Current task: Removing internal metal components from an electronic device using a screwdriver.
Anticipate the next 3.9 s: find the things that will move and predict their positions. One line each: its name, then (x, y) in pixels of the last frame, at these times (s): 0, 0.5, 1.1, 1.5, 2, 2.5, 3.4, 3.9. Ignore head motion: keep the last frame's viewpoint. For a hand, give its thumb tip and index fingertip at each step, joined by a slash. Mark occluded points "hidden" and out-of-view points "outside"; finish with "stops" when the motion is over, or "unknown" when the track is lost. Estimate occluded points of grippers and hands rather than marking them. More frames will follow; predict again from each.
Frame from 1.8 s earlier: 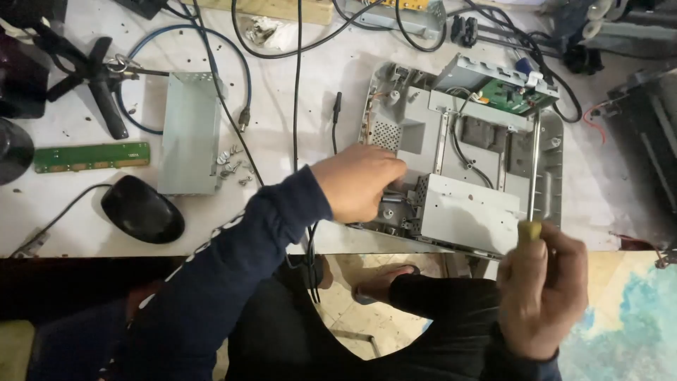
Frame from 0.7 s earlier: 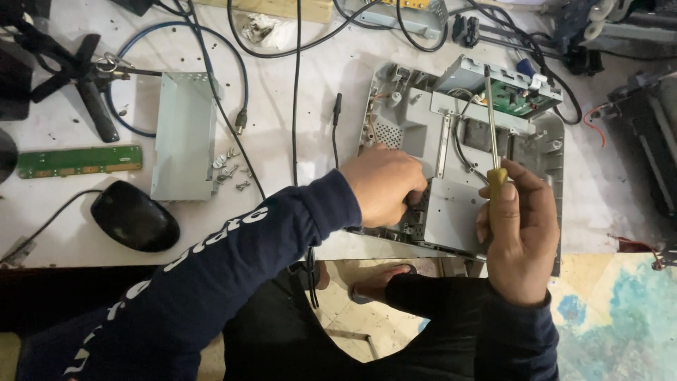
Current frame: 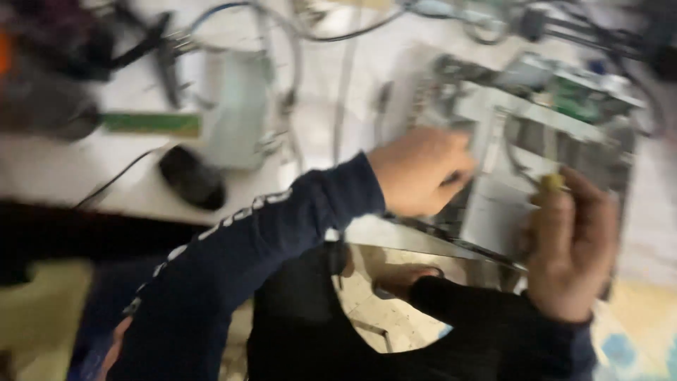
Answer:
yellow-handled screwdriver: (552, 175) (566, 181) outside outside outside outside outside (554, 217)
small silver screw: hidden hidden (318, 193) (428, 319) (447, 367) (449, 352) (498, 247) (459, 220)
left hand: (460, 177)/(444, 187) (315, 189)/(305, 181) (305, 197)/(319, 188) (425, 327)/(437, 319) (444, 369)/(462, 368) (449, 361)/(463, 347) (415, 277)/(412, 254) (438, 248)/(428, 196)
right hand: (557, 189)/(559, 177) (546, 222)/(582, 199) outside outside outside outside outside (595, 210)/outside

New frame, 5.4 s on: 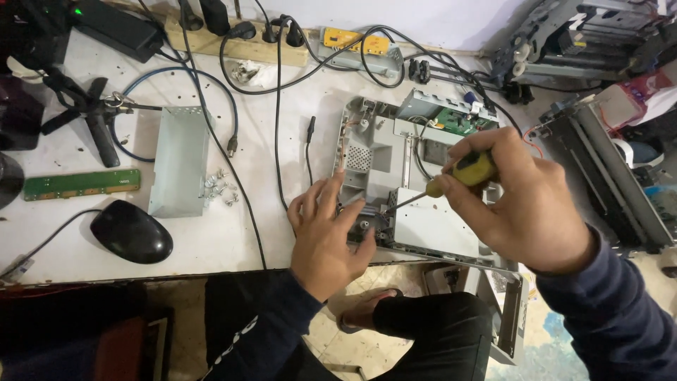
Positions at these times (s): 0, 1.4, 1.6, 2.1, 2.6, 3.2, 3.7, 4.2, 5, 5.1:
right hand: (439, 186)/(462, 155) (451, 212)/(455, 191) (441, 197)/(467, 174) (440, 191)/(459, 177) (411, 185)/(434, 137) (409, 195)/(443, 148) (431, 193)/(439, 151) (416, 188)/(447, 146) (408, 178)/(454, 169) (406, 187)/(449, 156)

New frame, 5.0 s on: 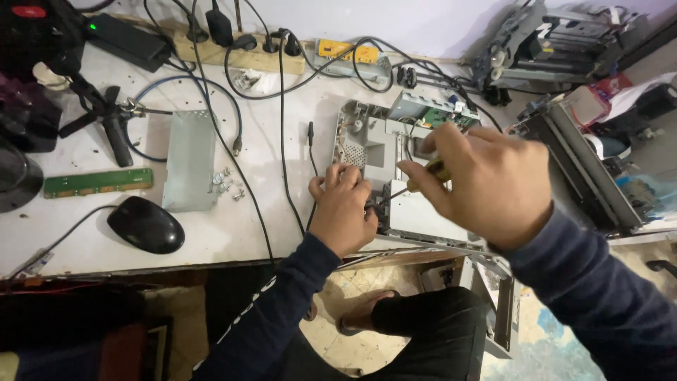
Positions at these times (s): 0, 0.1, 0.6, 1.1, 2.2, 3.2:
right hand: (400, 164)/(439, 154) (398, 171)/(435, 142) (408, 152)/(442, 154) (409, 187)/(428, 146) (406, 164)/(440, 162) (414, 167)/(426, 139)

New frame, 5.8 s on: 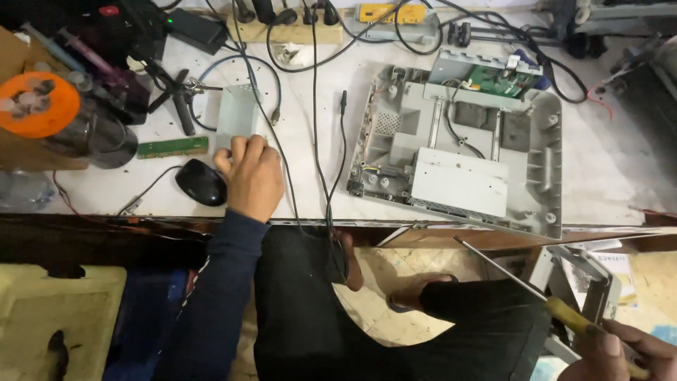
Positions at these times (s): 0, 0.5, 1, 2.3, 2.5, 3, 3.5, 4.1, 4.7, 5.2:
yellow-handled screwdriver: (548, 302) (540, 277) (526, 281) (496, 296) (503, 291) (524, 208) (432, 180) (426, 172) (420, 172) (417, 176)
small silver screw: hidden (283, 166) (415, 211) (408, 238) (384, 227) (423, 202) hidden hidden hidden hidden
left hand: (265, 159)/(269, 166) (274, 170)/(279, 169) (405, 215)/(412, 213) (402, 240)/(415, 234) (404, 253)/(424, 239) (401, 264)/(387, 277) (415, 194)/(415, 163) (420, 179)/(429, 170) (415, 179)/(423, 173) (402, 179)/(411, 166)
right hand: (613, 325)/(619, 322) (585, 317)/(597, 298) (579, 331)/(610, 326) (541, 337)/(563, 331) (554, 334)/(585, 324) (589, 223)/(673, 164) (443, 177)/(450, 120) (427, 169)/(427, 118) (418, 170)/(411, 124) (426, 173)/(422, 121)

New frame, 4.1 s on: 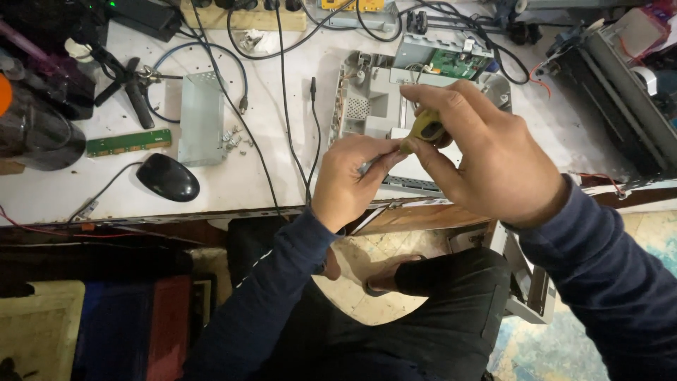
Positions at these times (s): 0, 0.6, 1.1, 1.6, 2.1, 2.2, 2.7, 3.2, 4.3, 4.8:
yellow-handled screwdriver: (408, 145) (402, 145) (402, 147) (416, 142) (430, 140) (430, 142) (417, 167) (431, 151) (407, 142) (410, 145)
small silver screw: hidden hidden hidden (379, 163) (379, 163) (380, 165) (382, 179) (385, 170) hidden hidden
left hand: (401, 154)/(408, 145) (396, 154)/(402, 149) (383, 155)/(390, 143) (386, 180)/(373, 157) (384, 170)/(379, 169) (384, 171)/(377, 170) (386, 181)/(378, 184) (384, 175)/(383, 172) (378, 164)/(383, 150) (410, 178)/(398, 138)
right hand: (410, 140)/(410, 89) (402, 142)/(395, 96) (410, 143)/(405, 93) (430, 139)/(441, 83) (454, 130)/(477, 75) (456, 131)/(478, 76) (453, 169)/(441, 129) (452, 148)/(475, 97) (409, 138)/(412, 87) (377, 161)/(450, 138)

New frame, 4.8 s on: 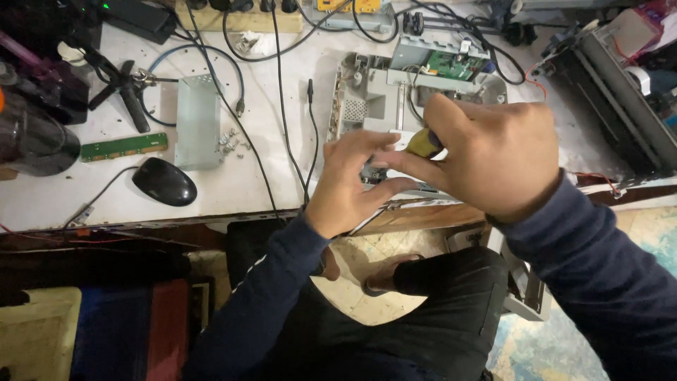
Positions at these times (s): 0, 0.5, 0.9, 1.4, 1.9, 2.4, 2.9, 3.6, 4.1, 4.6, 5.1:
yellow-handled screwdriver: (410, 149) (406, 157) (421, 144) (409, 141) (418, 123) (413, 137) (412, 141) (421, 141) (490, 148) (530, 207) (510, 225)
left hand: (410, 181)/(398, 142) (422, 169)/(425, 153) (419, 170)/(428, 144) (409, 159)/(416, 146) (372, 166)/(388, 135) (242, 131)/(249, 116) (223, 168)/(238, 154) (231, 143)/(234, 160) (228, 139)/(233, 145) (231, 141)/(235, 145) (334, 201)/(339, 196)
right hand: (378, 166)/(450, 142) (394, 129)/(391, 66) (386, 139)/(407, 89) (380, 145)/(405, 103) (403, 120)/(426, 106) (388, 128)/(430, 121) (403, 119)/(433, 121) (409, 110)/(436, 120) (577, 151)/(561, 153) (597, 226)/(572, 206) (561, 251)/(581, 237)

